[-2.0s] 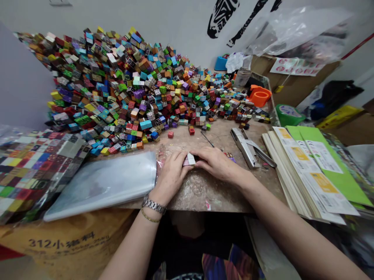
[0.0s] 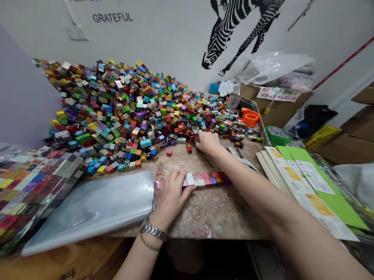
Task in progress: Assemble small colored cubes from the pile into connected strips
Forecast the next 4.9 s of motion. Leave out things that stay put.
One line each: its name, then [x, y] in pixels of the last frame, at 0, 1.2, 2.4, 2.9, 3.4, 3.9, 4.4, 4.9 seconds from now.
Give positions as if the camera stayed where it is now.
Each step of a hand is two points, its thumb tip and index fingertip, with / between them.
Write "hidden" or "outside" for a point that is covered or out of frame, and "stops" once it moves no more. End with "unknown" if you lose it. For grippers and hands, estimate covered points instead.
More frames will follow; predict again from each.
strip of joined colored cubes: [201, 179] [193, 180] [195, 179] [198, 180] [199, 180] [204, 179] stops
red and brown cube: hidden [197, 172] [197, 176] [198, 177] [199, 177] [210, 175] [209, 176] [207, 178]
left hand: [191, 185]/[189, 173] [193, 185]/[190, 173] [193, 186]/[191, 172] [200, 185]/[197, 172] [200, 183]/[199, 173] [202, 184]/[197, 177] stops
right hand: [197, 142]/[199, 136] [198, 179]/[193, 169] [201, 177]/[198, 176] [202, 180]/[198, 176] [203, 177]/[198, 176] [211, 174]/[208, 172] [212, 181]/[207, 174] [211, 182]/[207, 178]

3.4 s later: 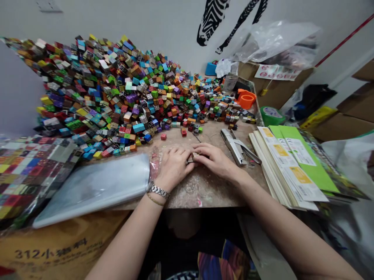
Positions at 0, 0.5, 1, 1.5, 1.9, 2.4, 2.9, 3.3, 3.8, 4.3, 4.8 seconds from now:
strip of joined colored cubes: [191, 159] [196, 159] [196, 158] [195, 159] [196, 159] [195, 159] [195, 159] [195, 158] [200, 157] stops
red and brown cube: [191, 157] [201, 154] [201, 156] [200, 157] [200, 157] hidden hidden hidden hidden hidden hidden
green cube: hidden hidden hidden hidden hidden hidden hidden hidden [200, 128] [203, 127] [207, 142]
right hand: [195, 156]/[190, 156] [203, 153]/[200, 152] [204, 160]/[199, 154] [203, 161]/[200, 157] [200, 163]/[197, 151] [196, 164]/[192, 154] [201, 160]/[199, 156] [200, 162]/[199, 156] [201, 131]/[201, 130] [197, 129]/[201, 126] [205, 149]/[201, 139]

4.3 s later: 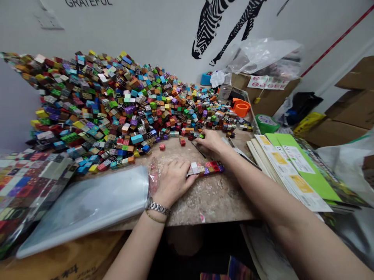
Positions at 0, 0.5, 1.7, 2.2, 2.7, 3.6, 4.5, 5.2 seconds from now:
green cube: [202, 136] [207, 152] [200, 159] [199, 159] [199, 160] [205, 165] stops
left hand: [196, 174]/[191, 166] [196, 174]/[192, 166] [197, 176]/[192, 166] [197, 175]/[195, 162] [196, 175]/[199, 168] [196, 175]/[198, 167] [202, 172]/[198, 162] [201, 172]/[198, 163]
right hand: [196, 139]/[200, 135] [205, 159]/[201, 149] [200, 161]/[195, 155] [199, 161]/[194, 155] [200, 160]/[194, 156] [206, 166]/[201, 162] [208, 169]/[202, 164] [203, 172]/[197, 159]

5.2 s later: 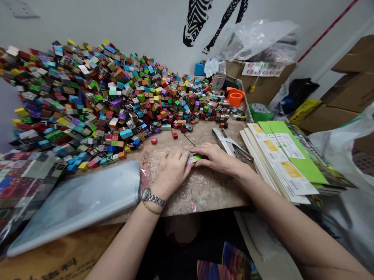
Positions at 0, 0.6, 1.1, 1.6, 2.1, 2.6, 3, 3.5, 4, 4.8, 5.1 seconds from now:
teal and red cube: hidden hidden hidden hidden hidden [186, 133] [183, 131] [194, 132] [202, 138] [197, 142] [198, 142]
right hand: [194, 164]/[188, 151] [194, 165]/[191, 151] [198, 160]/[196, 158] [202, 153]/[197, 145] [187, 131]/[187, 125] [189, 135]/[189, 133] [181, 137]/[188, 132] [192, 136]/[194, 133] [198, 144]/[202, 139] [199, 143]/[196, 143] [197, 152]/[192, 151]

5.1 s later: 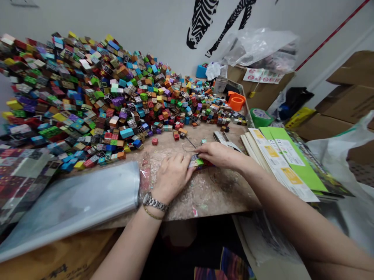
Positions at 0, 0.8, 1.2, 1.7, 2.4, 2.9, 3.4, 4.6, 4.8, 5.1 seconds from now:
strip of joined colored cubes: [198, 163] [199, 161] [199, 161] [197, 161] [198, 160] [199, 162] [195, 162] [205, 160] stops
teal and red cube: [201, 145] [204, 144] [204, 141] [203, 155] stops
left hand: [195, 168]/[191, 159] [194, 167]/[192, 158] [193, 167]/[191, 158] [194, 167]/[191, 159] [194, 167]/[191, 158] [192, 171]/[191, 153] [186, 173]/[182, 159] [202, 174]/[207, 157] stops
right hand: [200, 155]/[193, 154] [206, 148]/[201, 139] [203, 144]/[203, 140] [209, 161]/[201, 153] [206, 161]/[200, 154] [210, 166]/[203, 148] [210, 166]/[203, 156] [215, 140]/[212, 141] [220, 138]/[218, 139] [231, 128]/[233, 129]

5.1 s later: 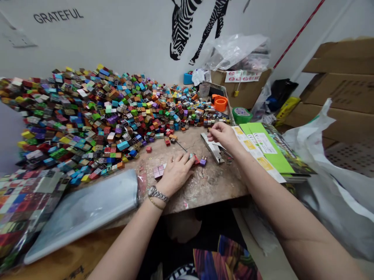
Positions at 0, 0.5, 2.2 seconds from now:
right hand: [210, 130]/[211, 131] [202, 156]/[198, 149] [257, 234]/[251, 234]

